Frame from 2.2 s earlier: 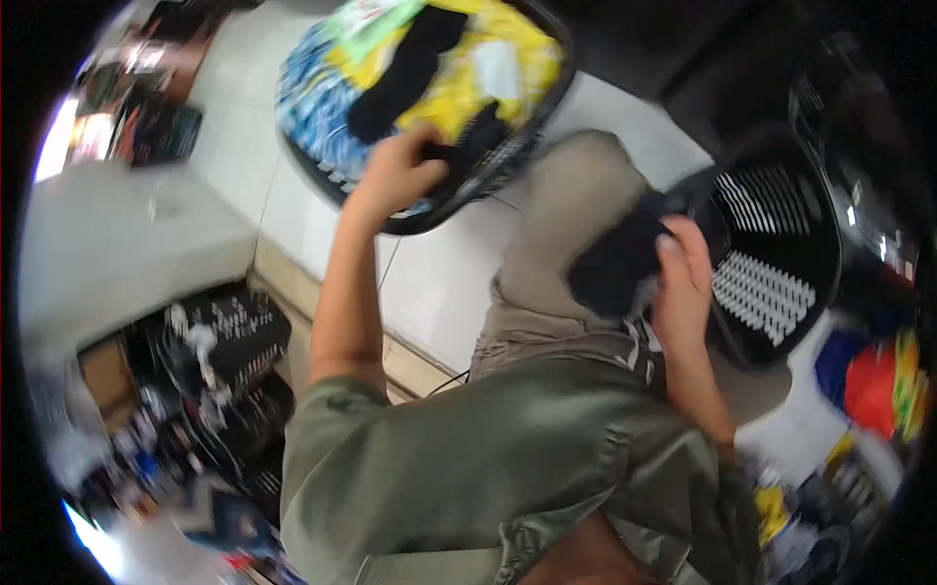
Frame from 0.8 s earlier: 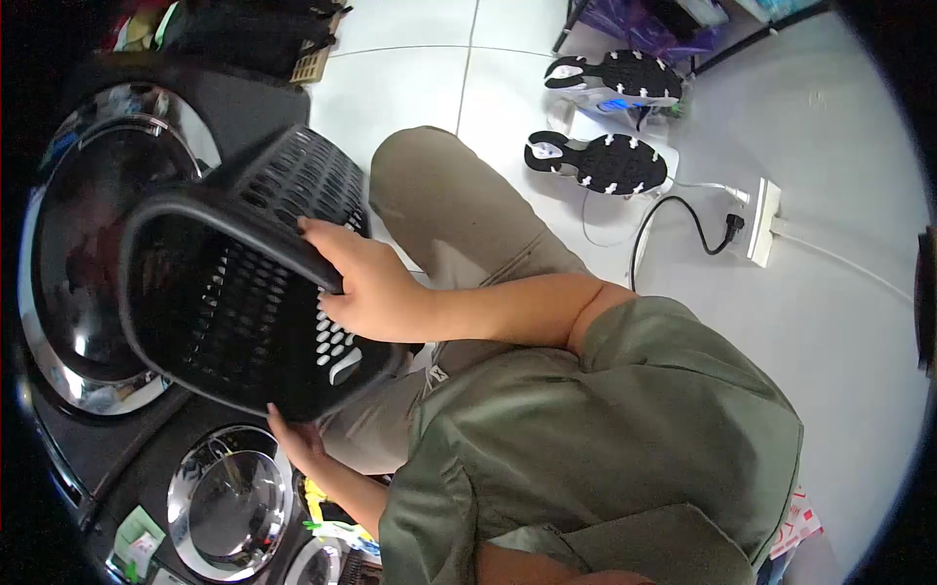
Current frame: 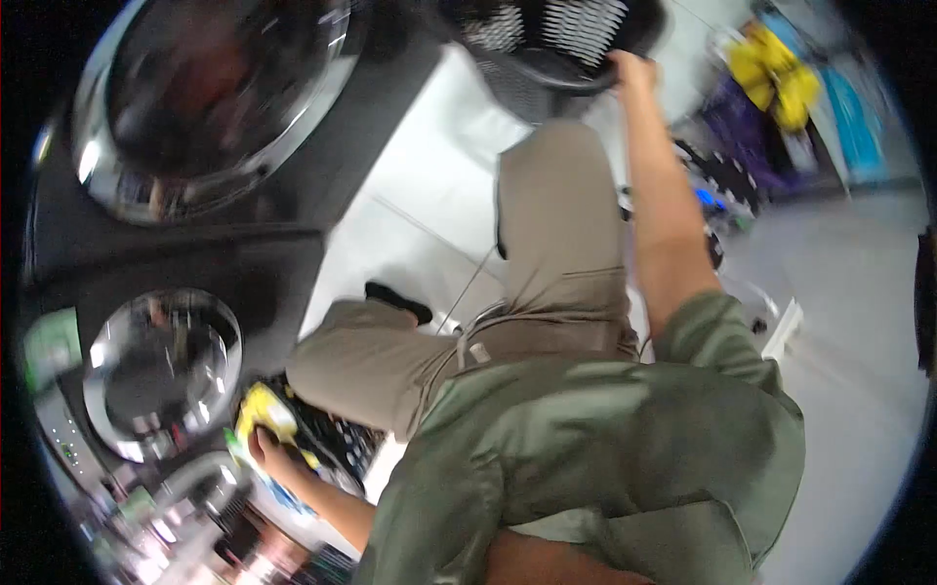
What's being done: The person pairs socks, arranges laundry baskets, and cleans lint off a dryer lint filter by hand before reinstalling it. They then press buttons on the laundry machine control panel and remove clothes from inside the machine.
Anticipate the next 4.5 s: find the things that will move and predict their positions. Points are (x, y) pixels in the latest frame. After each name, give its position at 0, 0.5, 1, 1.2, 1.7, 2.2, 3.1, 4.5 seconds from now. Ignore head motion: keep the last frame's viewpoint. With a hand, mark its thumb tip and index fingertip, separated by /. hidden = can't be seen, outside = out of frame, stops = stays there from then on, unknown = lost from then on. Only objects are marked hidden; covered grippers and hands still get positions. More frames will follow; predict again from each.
empty black laundry basket: (545, 37) (224, 358) stops
flat black sock: (281, 447) (281, 447) (290, 446) (277, 511) (299, 460) (281, 455) (254, 520) (281, 456)
green and white paper tags: (258, 459) (258, 459) (258, 459) (260, 459) (264, 453) (245, 431) (262, 498) (255, 456)
green clothespin: (235, 441) (235, 441) (235, 441) (239, 441) (240, 435) (228, 419) (258, 406) (259, 391)
left hand: (258, 432)/(253, 430) (338, 458)/(328, 458) (275, 450)/(277, 449) (266, 522)/(257, 520) (272, 459)/(266, 459) (250, 449)/(245, 450) (240, 531)/(238, 530) (230, 497)/(220, 496)
right hand: (615, 56)/(630, 57) (282, 311)/(277, 303) (237, 443)/(229, 430) (228, 448)/(225, 430) (242, 453)/(233, 436) (215, 428)/(218, 422) (237, 420)/(243, 418) (235, 417)/(237, 414)

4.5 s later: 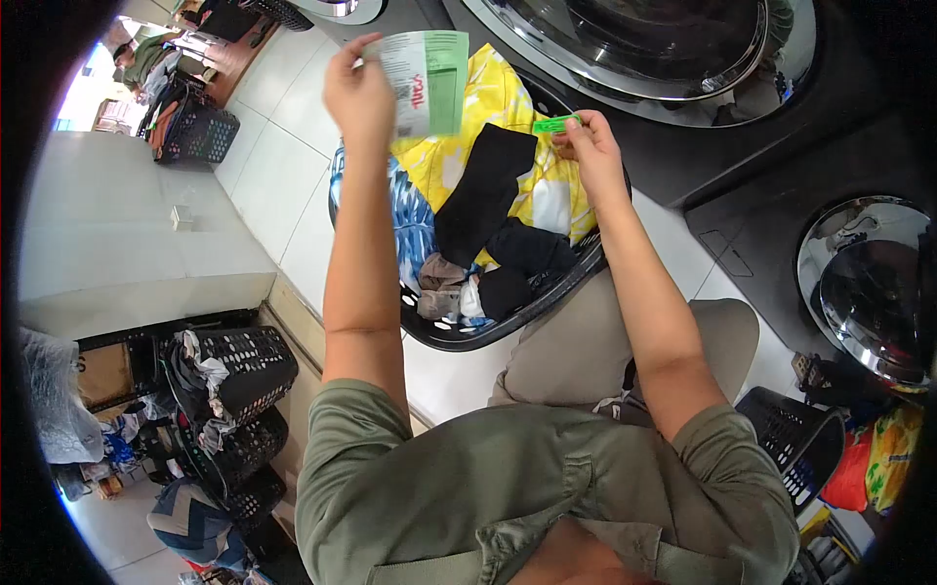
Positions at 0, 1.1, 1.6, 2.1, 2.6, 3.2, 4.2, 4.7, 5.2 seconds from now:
black basket of yellow and blue laundry: (480, 197) (480, 197) (480, 197) (473, 202) (400, 279) (319, 482) (329, 498) stops
flat black sock: (483, 193) (474, 237) (455, 244) (455, 244) hidden hidden hidden hidden hidden
green and white paper tags: (422, 83) (499, 182) (272, 500) stops
green clothespin: (553, 126) (524, 125) (247, 481) stops
black basket heaped with gray and black clothes: (234, 374) (234, 374) (234, 374) (234, 374) (234, 374) (234, 374) (255, 328) (236, 159) (179, 142)
left hand: (376, 63)/(376, 39) (500, 133)/(496, 123) (427, 137)/(392, 114) (424, 314)/(412, 314) (391, 424)/(392, 416) (365, 546)/(369, 547) (227, 383)/(250, 384) (217, 196)/(226, 208) (213, 160)/(222, 182)
right hand: (566, 119)/(566, 121) (532, 103)/(535, 113) (555, 120)/(574, 101) (588, 160)/(581, 146) (454, 201)/(441, 184) (261, 434)/(264, 431) (227, 259)/(229, 261) (255, 100)/(257, 108) (223, 98)/(235, 86)

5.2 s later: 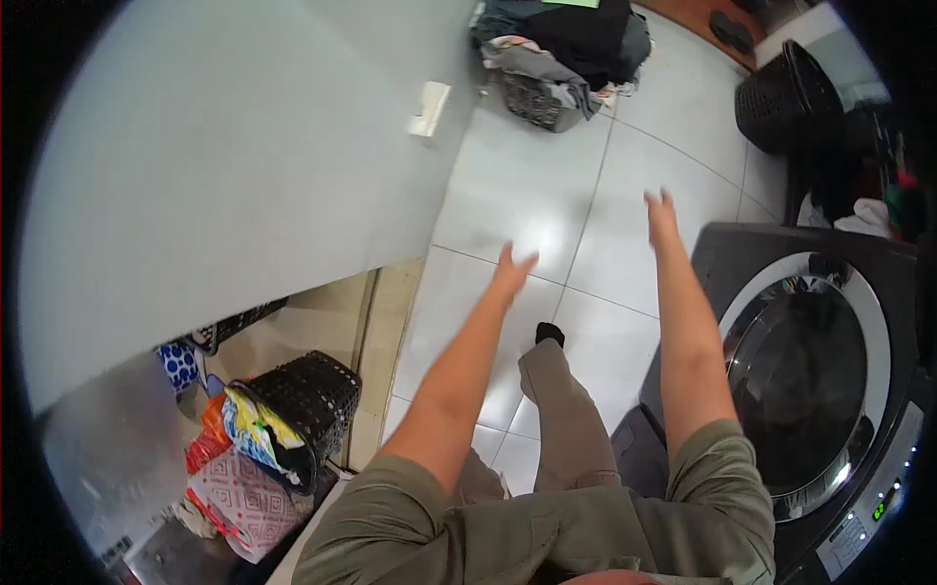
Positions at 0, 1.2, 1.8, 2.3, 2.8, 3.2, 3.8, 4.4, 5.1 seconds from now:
black basket of yellow and blue laundry: (293, 421) (287, 425) (283, 429) (280, 431) (278, 432) (275, 433) (227, 402) (199, 334) (162, 324)
black basket with black clothes: (234, 322) (206, 318) (289, 345) (281, 353) (281, 353) (281, 353) (293, 331) (254, 331) (242, 346)
green and white paper tags with green clip: (204, 306) (204, 306) (204, 306) (320, 327) (302, 359) (302, 377) (266, 349) stops
left hand: (537, 256)/(506, 242) (303, 478)/(306, 475) (295, 482)/(301, 476) (294, 481)/(301, 476) (295, 482)/(302, 477) (294, 482)/(300, 478) (258, 446)/(251, 444) (191, 329)/(194, 325) (396, 563)/(399, 563)
right hand: (644, 192)/(663, 188) (222, 309)/(228, 307) (334, 354)/(340, 349) (302, 340)/(289, 321) (308, 397)/(303, 395) (300, 402)/(295, 394) (333, 379)/(342, 355) (296, 366)/(305, 348) (281, 389)/(309, 373)

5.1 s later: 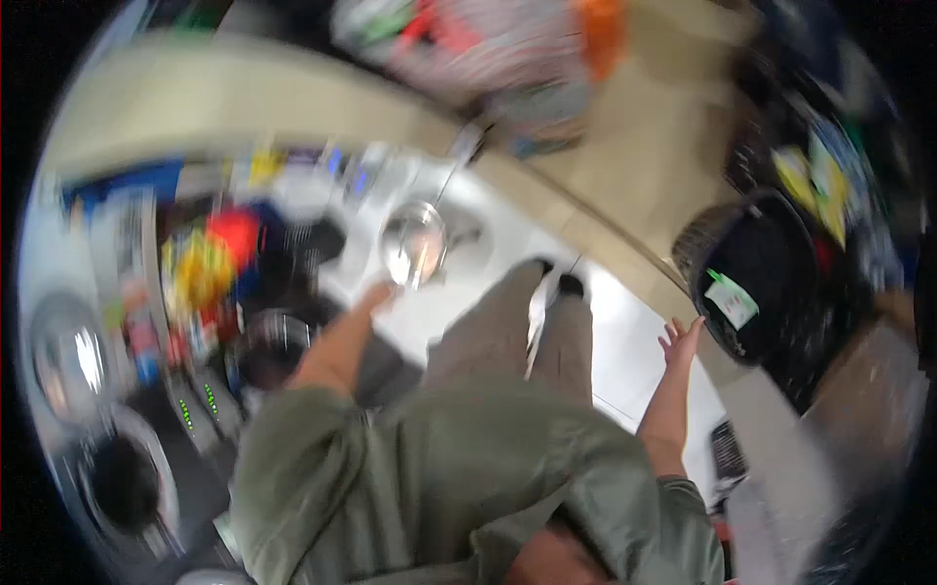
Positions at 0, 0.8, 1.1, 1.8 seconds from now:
left hand: (398, 285)/(388, 276) (433, 454)/(444, 459) (370, 435)/(377, 434) (200, 447)/(197, 448)
right hand: (701, 317)/(688, 320) (449, 230)/(459, 222) (430, 289)/(437, 284) (292, 297)/(299, 293)

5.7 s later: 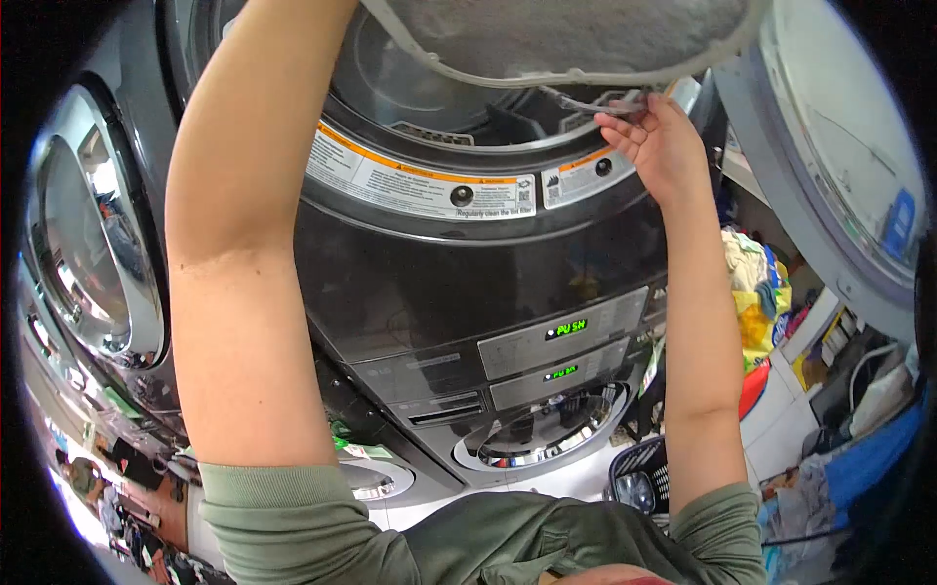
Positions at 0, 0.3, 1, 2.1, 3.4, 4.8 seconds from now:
gray mesh dryer lint filter: hidden hidden (543, 524) (550, 552) (553, 540) (567, 523)
gray lint clump: hidden hidden (590, 524) (587, 518) (501, 559) (528, 565)

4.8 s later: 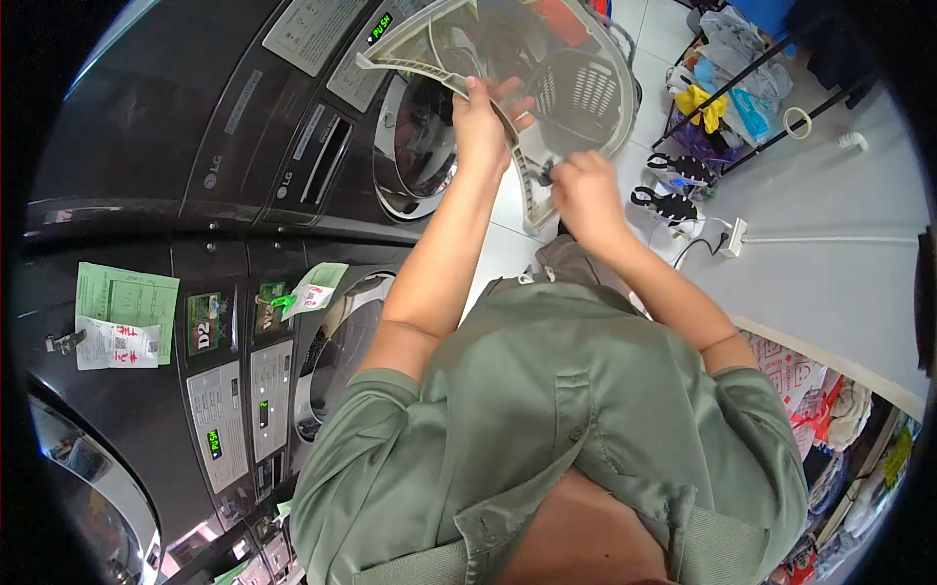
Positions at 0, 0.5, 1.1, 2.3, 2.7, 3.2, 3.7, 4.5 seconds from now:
gray mesh dryer lint filter: (527, 95) (536, 101) (554, 106) (525, 103) (526, 101) (503, 82) (504, 74) (518, 88)
gray lint clump: (548, 173) (612, 89) (478, 59) (603, 30) (619, 56) (615, 92) (631, 86) (516, 173)
left hand: (468, 79)/(489, 82) (470, 80)/(497, 85) (524, 111)/(514, 93) (497, 115)/(504, 113) (484, 105)/(492, 107) (459, 89)/(471, 91) (461, 84)/(476, 84) (452, 77)/(474, 86)
right hand: (555, 192)/(557, 190) (619, 93)/(616, 82) (482, 60)/(482, 57) (601, 33)/(607, 28) (616, 57)/(624, 58) (613, 91)/(623, 95) (622, 93)/(631, 94) (538, 174)/(526, 165)

